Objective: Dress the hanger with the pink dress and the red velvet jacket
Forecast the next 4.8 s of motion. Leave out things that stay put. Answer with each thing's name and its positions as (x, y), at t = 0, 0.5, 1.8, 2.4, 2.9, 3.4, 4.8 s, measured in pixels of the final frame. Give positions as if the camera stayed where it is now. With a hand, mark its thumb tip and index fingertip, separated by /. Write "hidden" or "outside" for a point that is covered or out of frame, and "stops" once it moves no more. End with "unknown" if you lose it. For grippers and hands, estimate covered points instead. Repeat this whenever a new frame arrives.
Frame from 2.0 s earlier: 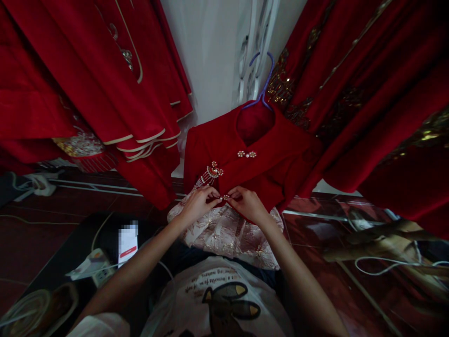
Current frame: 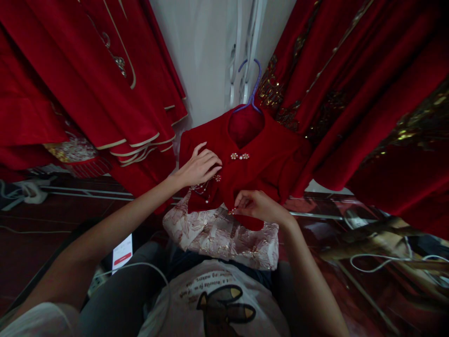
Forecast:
red velvet jacket: (240, 168) (257, 169) (247, 131) (195, 165) stops
pink brocade dress: (222, 234) (222, 234) (222, 234) (229, 210) stops
left hand: (219, 168)/(221, 166) (244, 159)/(243, 157) (211, 135)/(208, 135) (201, 137)/(197, 139) (184, 171)/(182, 173) (241, 164)/(239, 165) (240, 167)/(239, 170)
right hand: (234, 212)/(236, 208) (260, 218)/(256, 215) (286, 137)/(299, 139) (304, 144)/(299, 140) (304, 188)/(299, 188) (298, 165)/(294, 165) (298, 131)/(295, 137)

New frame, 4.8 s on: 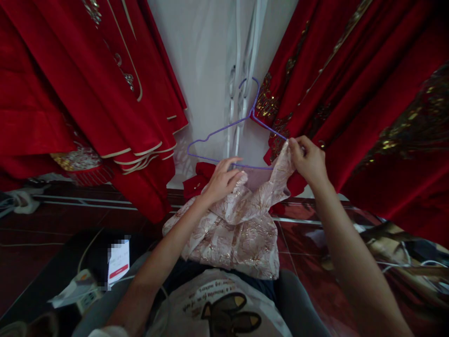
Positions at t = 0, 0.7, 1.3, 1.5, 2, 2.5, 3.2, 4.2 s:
red velvet jacket: (199, 177) (199, 177) (199, 177) (191, 189) (178, 168) (214, 164) (215, 151) (233, 147)
left hand: (241, 174)/(240, 177) (176, 155)/(181, 160) (177, 155)/(188, 159) (186, 192)/(193, 181) (180, 129)/(180, 134) (233, 130)/(230, 137) (215, 148)/(213, 152) (213, 147)/(210, 149)
right hand: (293, 140)/(290, 146) (295, 140)/(295, 149) (291, 142)/(294, 156) (290, 143)/(295, 156) (291, 140)/(292, 153) (291, 144)/(289, 154) (255, 136)/(256, 150) (289, 137)/(285, 132)

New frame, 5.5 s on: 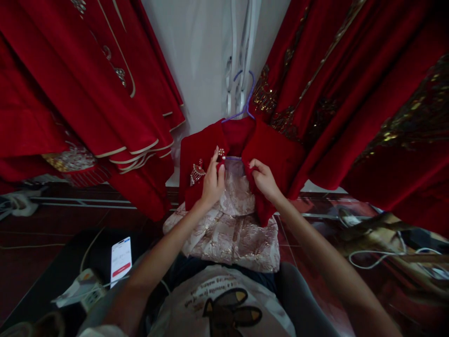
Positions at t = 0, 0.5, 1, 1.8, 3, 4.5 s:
red velvet jacket: (253, 152) (246, 153) (242, 158) (243, 162) (245, 161) (244, 166)
left hand: (224, 166)/(227, 154) (231, 174)/(225, 173) (233, 173)/(235, 168) (237, 168)/(237, 168) (240, 170)/(240, 172) (225, 179)/(227, 174)
right hand: (254, 174)/(251, 170) (251, 176)/(248, 161) (242, 176)/(243, 161) (247, 165)/(242, 160) (244, 168)/(244, 159) (280, 185)/(279, 175)

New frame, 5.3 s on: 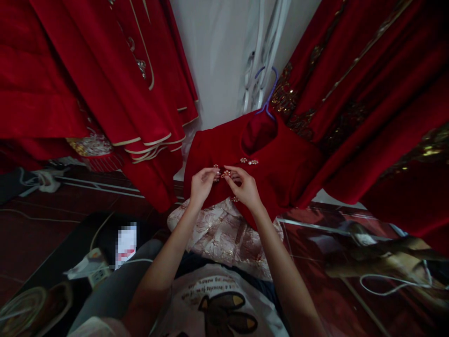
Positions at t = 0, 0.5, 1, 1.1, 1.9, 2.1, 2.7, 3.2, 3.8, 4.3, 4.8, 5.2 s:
left hand: (217, 171)/(218, 171) (221, 177)/(221, 172) (213, 179)/(220, 170) (209, 182)/(215, 171) (213, 208)/(216, 204) (217, 208)/(219, 205) (224, 208)/(223, 207) (225, 207)/(224, 204) (224, 207)/(224, 203) (216, 197)/(217, 188) (224, 209)/(223, 205) (226, 206)/(222, 207)
right hand: (227, 177)/(225, 167) (226, 175)/(223, 169) (230, 183)/(228, 164) (232, 189)/(230, 168) (236, 209)/(238, 205) (236, 213)/(236, 207) (227, 203)/(227, 202) (229, 204)/(227, 202) (229, 203)/(227, 202) (238, 204)/(238, 195) (231, 210)/(230, 204) (229, 208)/(231, 204)

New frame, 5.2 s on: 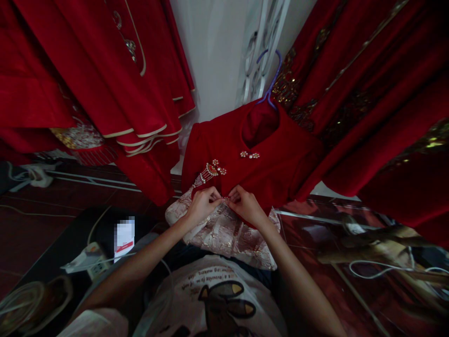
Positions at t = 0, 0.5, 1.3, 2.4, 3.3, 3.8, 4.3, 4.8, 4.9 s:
red velvet jacket: (248, 168) (249, 168) (258, 167) (261, 166) (261, 136) (196, 162) stops
pink brocade dress: (222, 234) (222, 234) (222, 234) (222, 234) (222, 234) (234, 205) (231, 210) stops
left hand: (224, 199)/(220, 200) (217, 172)/(221, 165) (250, 160)/(251, 151) (232, 151)/(229, 150) (207, 119)/(206, 130) (203, 122)/(204, 122) (203, 159)/(198, 163) (237, 154)/(233, 157) (233, 154)/(230, 157)
right hand: (228, 201)/(229, 197) (233, 206)/(235, 204) (249, 218)/(251, 214) (247, 145)/(262, 139) unknown

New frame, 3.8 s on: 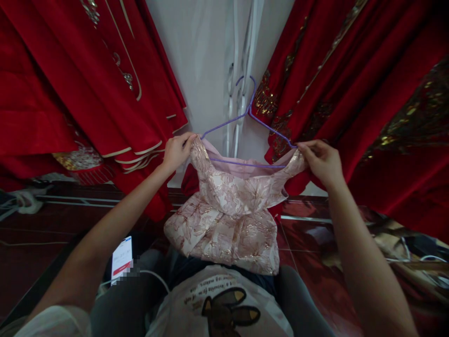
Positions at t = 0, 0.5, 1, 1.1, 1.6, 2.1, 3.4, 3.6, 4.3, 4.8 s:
left hand: (195, 137)/(196, 137) (197, 170)/(193, 174) (228, 163)/(225, 165) (225, 163)/(222, 166) (218, 166)/(216, 169) (226, 166)/(226, 170) (179, 150)/(181, 160) (179, 144)/(182, 152) (180, 140)/(186, 144) (192, 154)/(190, 156)
right hand: (300, 146)/(298, 145) (294, 181)/(294, 182) (297, 167)/(295, 164) (312, 169)/(310, 166) (324, 164)/(323, 159) (289, 140)/(287, 144) (293, 133)/(296, 149) (293, 133)/(296, 149) (290, 135)/(299, 154) (287, 136)/(294, 154)

